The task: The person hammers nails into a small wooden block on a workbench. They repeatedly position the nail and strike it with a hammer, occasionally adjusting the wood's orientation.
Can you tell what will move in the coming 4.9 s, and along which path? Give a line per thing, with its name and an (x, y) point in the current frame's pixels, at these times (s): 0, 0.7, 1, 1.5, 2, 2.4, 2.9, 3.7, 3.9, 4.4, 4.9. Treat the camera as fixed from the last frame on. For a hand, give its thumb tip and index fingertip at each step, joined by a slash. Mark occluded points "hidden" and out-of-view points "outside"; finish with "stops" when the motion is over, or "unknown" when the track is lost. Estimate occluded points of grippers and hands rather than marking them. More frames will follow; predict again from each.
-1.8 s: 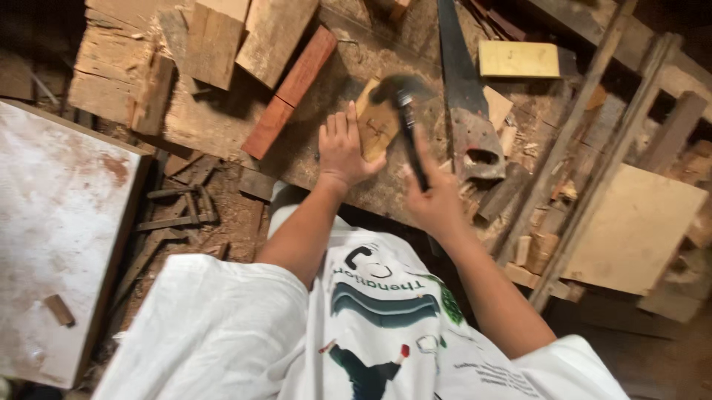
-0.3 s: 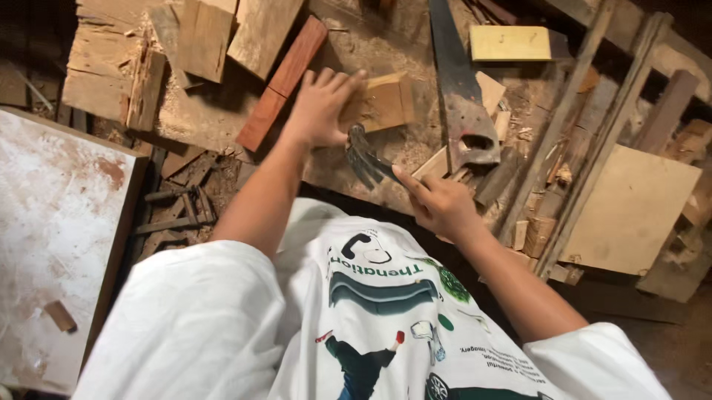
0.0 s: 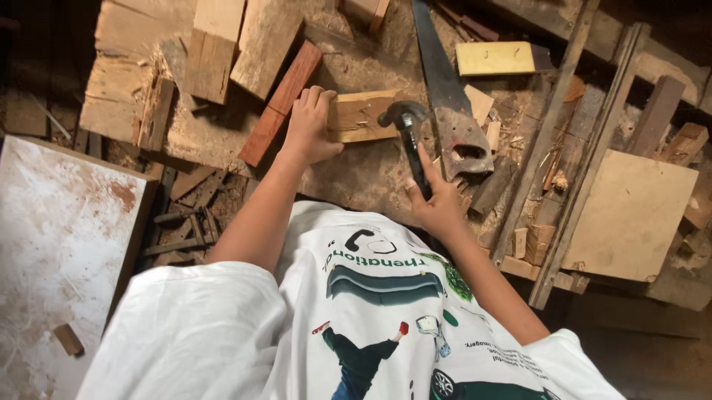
claw hammer with black handle: (415, 158) (418, 154) (427, 151) (407, 149) (428, 145) (403, 148) (441, 141) (408, 156) (397, 157) (386, 150) (397, 141)
small yellowish wooden block: (362, 116) (352, 99) (356, 107) (358, 112) (358, 114) (357, 114) (350, 111) (337, 121) stops
left hand: (340, 145)/(334, 91) (356, 126)/(362, 65) (358, 128)/(364, 75) (358, 132)/(366, 84) (355, 136)/(362, 84) (352, 135)/(360, 84) (346, 138)/(355, 86) (324, 164)/(306, 115) (337, 162)/(310, 102) stops
right hand: (410, 185)/(420, 146) (406, 168)/(424, 134) (414, 161)/(438, 132) (394, 160)/(412, 125) (421, 150)/(447, 128) (393, 159)/(407, 128) (438, 145)/(457, 126) (394, 167)/(411, 132) (386, 172)/(399, 138) (382, 164)/(395, 133) (388, 152)/(395, 122)

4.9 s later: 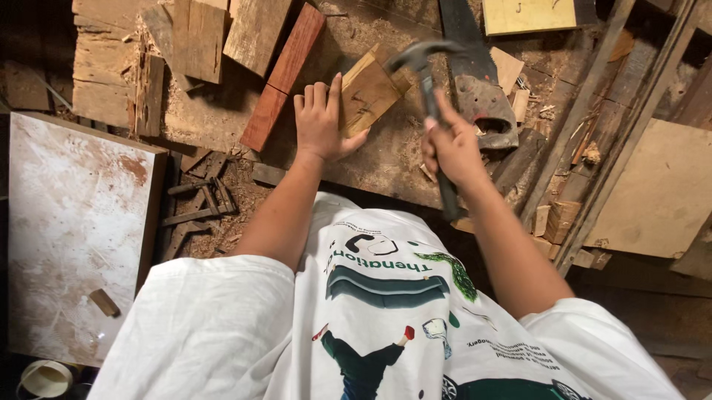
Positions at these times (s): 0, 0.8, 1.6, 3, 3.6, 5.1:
claw hammer with black handle: (433, 111) (417, 120) (400, 130) (415, 120) (403, 156) (388, 157)
left hand: (363, 132)/(334, 74) (360, 131)/(331, 75) (362, 133)/(333, 75) (362, 137)/(332, 79) (353, 113)/(331, 76) (362, 124)/(332, 76)
right hand: (423, 124)/(430, 90) (411, 136)/(405, 95) (397, 154)/(410, 108) (407, 140)/(425, 95) (430, 175)/(384, 154) (405, 171)/(367, 153)

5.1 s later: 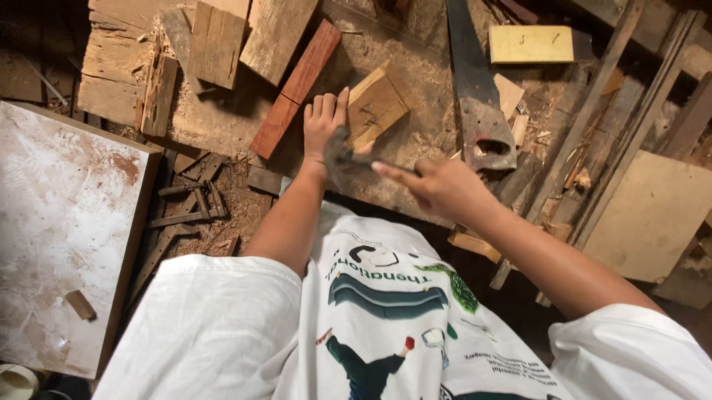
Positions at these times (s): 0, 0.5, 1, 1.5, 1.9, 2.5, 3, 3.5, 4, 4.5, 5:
claw hammer with black handle: (395, 169) (397, 171) (403, 171) (403, 175) (399, 168) (453, 143) (434, 145) (405, 159) (441, 141) (417, 146) (446, 141)
small yellowish wooden block: (373, 107) (375, 106) (374, 102) (376, 99) stops
left hand: (365, 133)/(341, 83) (359, 124)/(345, 83) (354, 129)/(344, 80) (350, 112)/(346, 73) (355, 113)/(344, 70) (367, 133)/(344, 76) (369, 133)/(345, 77) (375, 133)/(343, 75) (367, 135)/(343, 76) stops
right hand: (409, 184)/(375, 164) (412, 178)/(375, 168) (421, 195)/(404, 165) (417, 188)/(388, 171) (426, 190)/(405, 169) (443, 154)/(462, 125) (421, 170)/(447, 136) (410, 181)/(408, 142) (424, 166)/(451, 131) (410, 173)/(426, 136) (437, 155)/(457, 122)

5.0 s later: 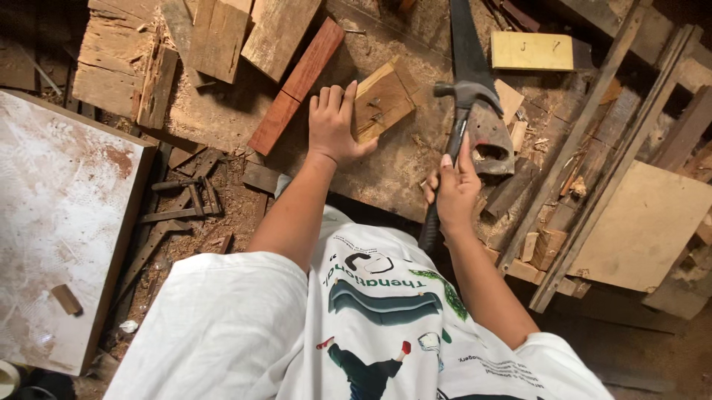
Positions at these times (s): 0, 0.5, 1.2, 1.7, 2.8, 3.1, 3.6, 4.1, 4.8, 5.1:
claw hammer with black handle: (452, 150) (441, 156) (412, 163) (441, 164) (447, 193) (446, 197) (435, 203) (429, 199) stops
left hand: (372, 139)/(351, 82) (373, 139)/(352, 81) (371, 135)/(351, 77) (371, 138)/(349, 90) (352, 121)/(350, 116) (388, 101)/(387, 95) (405, 107)/(412, 101) (394, 109)/(408, 105) (402, 106)/(409, 98) (402, 108)/(406, 99)
right hand: (442, 163)/(463, 131) (428, 182)/(450, 148) (406, 177)/(425, 144) (428, 183)/(451, 151) (435, 199)/(460, 173) (434, 202)/(460, 176) (422, 206)/(447, 186) (417, 204)/(440, 184) stops

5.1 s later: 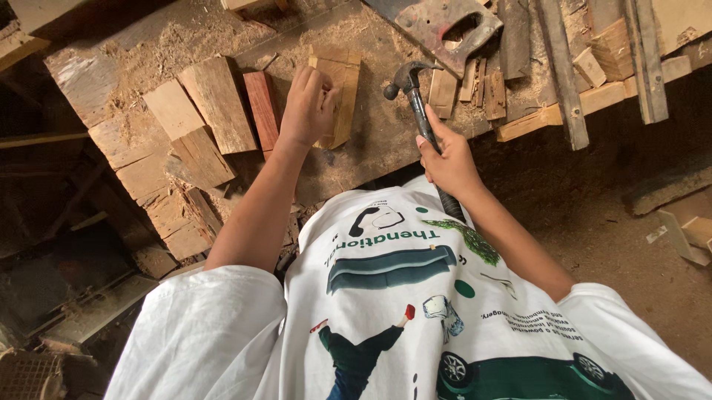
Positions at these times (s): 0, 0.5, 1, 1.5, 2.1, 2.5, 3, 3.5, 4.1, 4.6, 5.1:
claw hammer with black handle: (426, 129) (426, 124) (392, 122) (382, 114) (380, 116) (386, 109) (402, 102) (391, 87) (375, 102) (392, 92) (388, 86)
small yellowish wooden block: (336, 97) (336, 97) (336, 97) (336, 97) (336, 97) (336, 97) (330, 89) (342, 65) (345, 58) stops
small metal nail: hidden (335, 91) (324, 94) (313, 99) (312, 100) (310, 100) (296, 81) stops
left hand: (334, 90)/(327, 83) (338, 94)/(335, 84) (340, 96)/(338, 88) (333, 100)/(334, 92) (333, 99)/(331, 97) (329, 103)/(325, 97) (332, 128)/(294, 82) (341, 111)/(300, 60) (344, 108)/(302, 56) (342, 110)/(302, 57) (348, 107)/(303, 55)
right hand: (417, 142)/(425, 104) (417, 141)/(422, 102) (391, 145)/(391, 99) (385, 142)/(382, 96) (381, 139)/(380, 94) (383, 130)/(385, 84) (398, 122)/(399, 78) (384, 102)/(389, 58) (383, 120)/(370, 81) (392, 116)/(393, 73) (383, 111)/(389, 67)

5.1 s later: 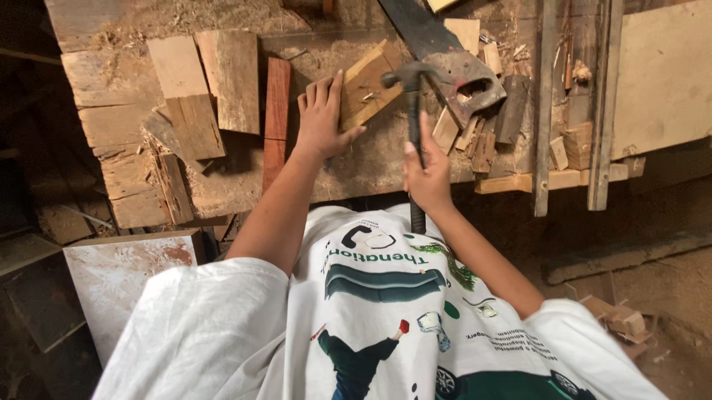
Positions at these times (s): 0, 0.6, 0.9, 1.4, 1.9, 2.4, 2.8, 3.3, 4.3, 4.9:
claw hammer with black handle: (415, 131) (427, 133) (400, 143) (404, 155) (395, 152) (478, 164) (503, 189) (502, 179) (466, 174) (454, 163)
small metal nail: (368, 97) hidden hidden hidden hidden hidden hidden (450, 123) (424, 113) (364, 105)
left hand: (363, 132)/(340, 71) (363, 131)/(339, 72) (363, 132)/(339, 72) (363, 132)/(340, 73) (359, 128)/(342, 72) (398, 118)/(403, 104) (410, 110)/(409, 107) (402, 119)/(401, 116) (387, 104)/(379, 103) (341, 96)/(330, 85)
right hand: (404, 151)/(421, 116) (419, 147)/(436, 110) (394, 160)/(406, 130) (402, 170)/(404, 138) (414, 173)/(396, 150) (462, 180)/(486, 154) (488, 198)/(516, 179) (487, 193)/(513, 168) (455, 193)/(470, 161) (444, 182)/(457, 149)

